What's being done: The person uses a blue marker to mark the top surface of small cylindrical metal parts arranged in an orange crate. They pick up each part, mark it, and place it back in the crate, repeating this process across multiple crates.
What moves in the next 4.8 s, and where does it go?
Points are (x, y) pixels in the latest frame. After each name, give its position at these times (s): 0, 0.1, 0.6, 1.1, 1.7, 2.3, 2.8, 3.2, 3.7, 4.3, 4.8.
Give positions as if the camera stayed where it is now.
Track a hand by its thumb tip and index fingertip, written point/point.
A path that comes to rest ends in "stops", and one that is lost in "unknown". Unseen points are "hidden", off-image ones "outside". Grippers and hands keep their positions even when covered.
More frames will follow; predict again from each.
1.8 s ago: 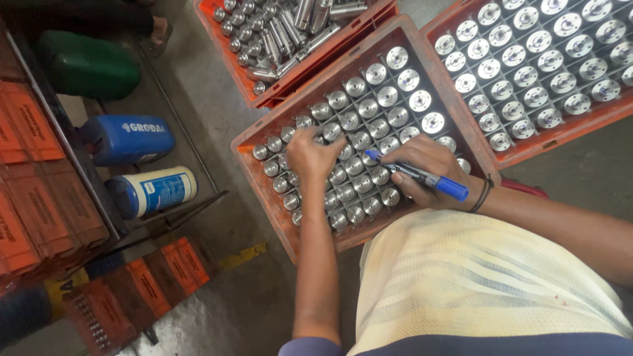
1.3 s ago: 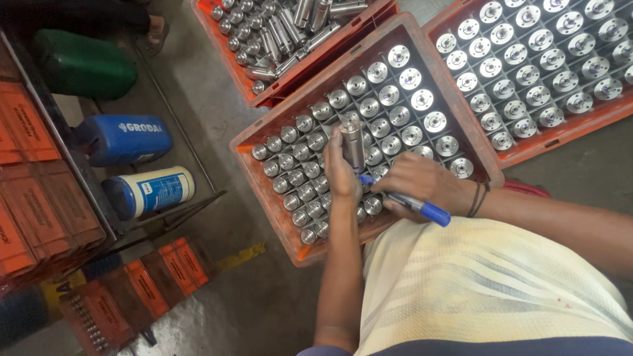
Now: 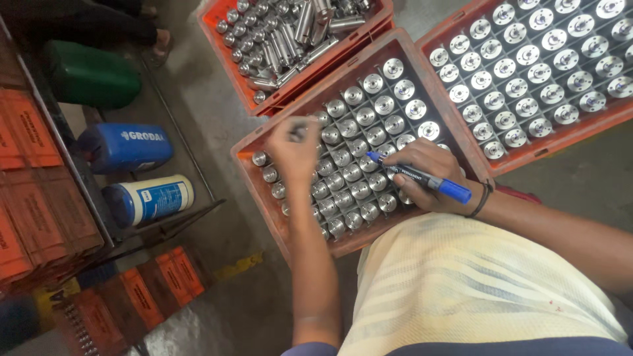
blue marker: (419, 177) (422, 175) (425, 175) (420, 185) (427, 176) (414, 198) (425, 189) (434, 181) (432, 175) (408, 192) (413, 197)
steel cylinder: (348, 128) (348, 128) (327, 133) (354, 152) (344, 126) stops
steel cylinder: (359, 147) (359, 147) (359, 147) (359, 147) (359, 147) (343, 147) (356, 158) (358, 144) stops
left hand: (311, 121)/(305, 126) (338, 128)/(323, 128) (320, 139)/(317, 120) (351, 137)/(350, 127) (349, 143)/(339, 134) (322, 134)/(345, 123) (355, 144)/(358, 135) (364, 162)/(342, 143) (354, 162)/(333, 156) (322, 141)/(347, 134) (341, 152)/(348, 143)
right hand: (398, 178)/(391, 163) (400, 175)/(392, 161) (400, 174)/(394, 159) (397, 186)/(390, 171) (404, 175)/(397, 161) (393, 194)/(382, 185) (399, 191)/(393, 179) (408, 179)/(403, 164) (408, 175)/(402, 160) (384, 197)/(375, 184) (390, 198)/(384, 186)

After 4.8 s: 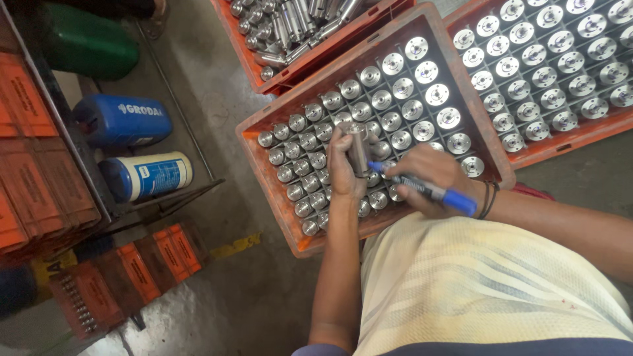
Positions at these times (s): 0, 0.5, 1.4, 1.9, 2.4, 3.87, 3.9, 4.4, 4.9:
blue marker: (423, 187) (430, 178) (409, 200) (417, 177) (416, 154) (404, 175) (400, 181) (403, 173) (408, 166)
steel cylinder: (358, 153) (354, 140) stops
steel cylinder: hidden (333, 152) (347, 161) (333, 150) (339, 148) stops
steel cylinder: (324, 132) (324, 132) (324, 132) (324, 132) (329, 125) (340, 153) (340, 154) (324, 131) (333, 126)
left hand: (350, 137)/(356, 128) (350, 157)/(324, 146) (349, 138)/(344, 129) (347, 153)/(327, 135) (353, 128)/(340, 126) (337, 133)/(344, 125) (342, 133)/(344, 125) (340, 137)/(321, 124) (334, 117)/(315, 110)
right hand: (399, 187)/(394, 174) (406, 178)/(400, 165) (391, 199)/(382, 190) (398, 178)/(389, 163) (395, 156)/(386, 141) (379, 182)/(372, 173) (379, 181)/(373, 173) (380, 173)/(374, 161) (384, 166)/(377, 152)

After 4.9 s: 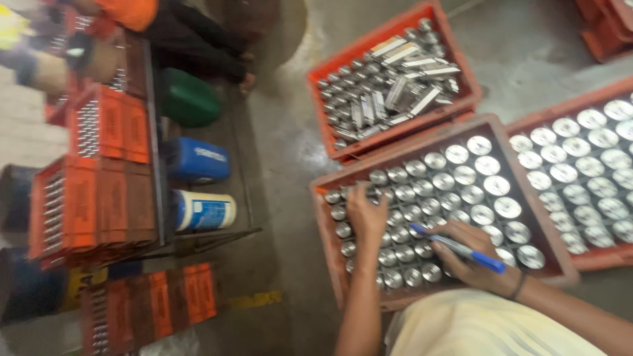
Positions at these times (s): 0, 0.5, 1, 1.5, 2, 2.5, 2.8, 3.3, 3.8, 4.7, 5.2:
blue marker: (458, 248) (468, 237) (471, 236) (446, 258) (451, 251) (451, 247) (458, 243) (439, 265) (441, 260) (432, 261) (439, 260)
steel cylinder: (378, 178) (372, 177) (365, 202) (395, 212) (394, 216) (380, 180) stops
steel cylinder: (363, 187) (363, 187) (363, 187) (363, 187) (363, 187) (362, 187) (352, 192) (392, 219) (383, 213) (364, 184) (364, 184)
steel cylinder: (369, 204) (369, 204) (369, 204) (369, 204) (369, 204) (369, 204) (369, 204) hidden hidden (374, 208) (389, 217)
left hand: (386, 190)/(369, 180) (386, 178)/(367, 167) (346, 181)/(365, 175) (383, 195)/(394, 186) (395, 202)/(391, 190) (379, 194)/(356, 177) (358, 188)/(343, 179) (374, 199)/(395, 197) (379, 196)/(386, 194) (355, 189)/(376, 184) (391, 204)/(388, 196)
right hand: (432, 243)/(427, 228) (440, 230)/(438, 215) (447, 230)/(441, 218) (427, 256)/(415, 242) (427, 246)/(419, 232) (427, 242)/(420, 228) (433, 237)/(426, 221) (419, 258)/(410, 247) (419, 258)/(411, 245) (412, 258)/(403, 244) (415, 257)/(408, 246)

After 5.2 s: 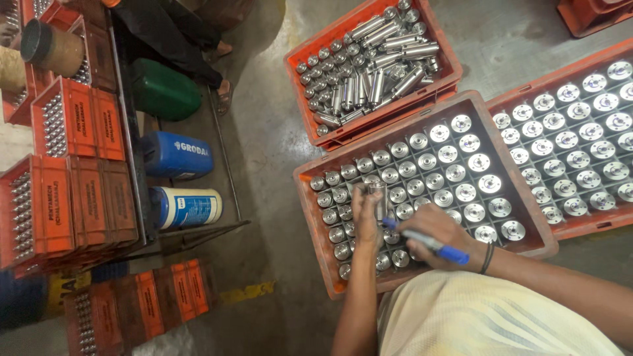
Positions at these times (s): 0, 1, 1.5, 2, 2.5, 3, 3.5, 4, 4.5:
blue marker: (425, 240) (430, 220) (437, 217) (428, 227) (430, 227) (433, 223) (438, 202) (413, 225) (423, 240)
steel cylinder: (376, 201) (356, 187) stops
steel cylinder: hidden (361, 202) (338, 199) (372, 208) (355, 200) (363, 205) stops
steel cylinder: (345, 212) hidden hidden hidden hidden (345, 209) (322, 208) (367, 209) (370, 213)
left hand: (377, 188)/(373, 180) (367, 208)/(350, 201) (324, 191)/(330, 178) (354, 181)/(367, 178) (364, 198)/(349, 191) (352, 219)/(338, 200) (315, 204)/(307, 189) (351, 188)/(365, 180) (359, 196)/(372, 192)
right hand: (402, 239)/(395, 228) (409, 218)/(401, 203) (414, 213)/(406, 199) (404, 225)/(397, 211) (409, 226)/(399, 212) (412, 222)/(405, 209) (417, 197)/(406, 183) (396, 227)/(388, 215) (402, 242)/(393, 232)

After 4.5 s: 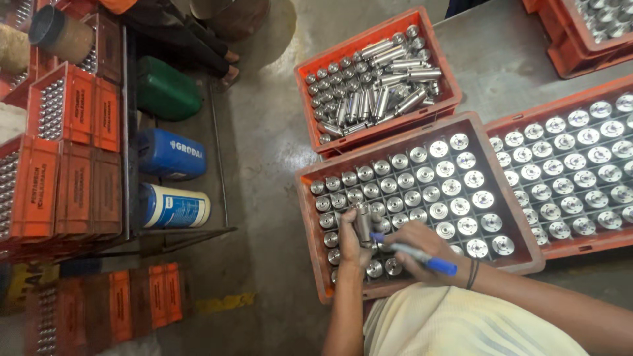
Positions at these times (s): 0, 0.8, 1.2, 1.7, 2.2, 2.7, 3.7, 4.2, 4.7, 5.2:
blue marker: (413, 253) (422, 241) (409, 247) (410, 264) (418, 250) (418, 246) (416, 262) (420, 252) (420, 247) (402, 265)
steel cylinder: (363, 224) (342, 219) stops
steel cylinder: (338, 200) (334, 201) (360, 220) (363, 224) (333, 199) stops
steel cylinder: (332, 183) (332, 183) (332, 183) (332, 183) (332, 183) (331, 180) (366, 224) (327, 191) (329, 186) (329, 186)
steel cylinder: (318, 187) (318, 187) (318, 187) (318, 187) (318, 187) (318, 187) (318, 187) (314, 189) (312, 191) (347, 220)
left hand: (353, 208)/(366, 205) (340, 208)/(327, 198) (344, 205)/(353, 200) (351, 210)/(358, 206) (338, 196)/(322, 185) (338, 189)/(322, 178) (362, 208)/(365, 205) (336, 202)/(318, 183) (322, 197)/(305, 189) (331, 208)/(347, 204)
right hand: (393, 254)/(385, 243) (408, 240)/(400, 228) (390, 247)/(385, 235) (393, 263)/(385, 251) (401, 250)/(393, 236) (403, 247)/(396, 235) (399, 260)/(393, 251) (403, 252)/(396, 238) (403, 247)/(396, 234) (381, 264)/(377, 253)

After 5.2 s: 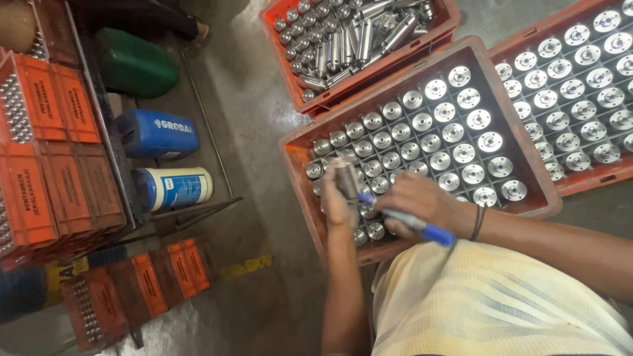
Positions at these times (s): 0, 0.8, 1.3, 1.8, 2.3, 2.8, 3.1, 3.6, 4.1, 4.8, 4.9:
blue marker: (407, 219) (417, 209) (416, 209) (405, 228) (417, 218) (417, 215) (417, 213) (405, 221) (408, 226) (462, 188) (493, 176)
steel cylinder: (345, 179) (309, 161) (305, 153) stops
steel cylinder: hidden hidden (311, 172) (337, 184) (352, 190) (311, 170) stops
steel cylinder: (321, 186) (321, 186) (321, 186) (321, 186) (321, 186) (318, 189) (317, 190) (350, 193) (350, 196) (323, 201) (312, 191)
left hand: (328, 167)/(344, 161) (318, 163)/(299, 157) (321, 180)/(293, 158) (317, 172)/(332, 162) (346, 180)/(350, 168) (310, 181)/(302, 170) (327, 200)/(307, 182) (330, 177)/(348, 170) (338, 185)/(347, 177) (338, 197)/(322, 185) (367, 195)/(351, 182)
right hand: (386, 221)/(380, 210) (396, 211)/(389, 198) (396, 211)/(387, 198) (390, 226)/(376, 217) (395, 218)/(388, 207) (397, 216)/(387, 204) (396, 214)/(389, 201) (386, 223)/(377, 210) (390, 227)/(381, 216) (438, 186)/(431, 171) (466, 173)/(457, 158)

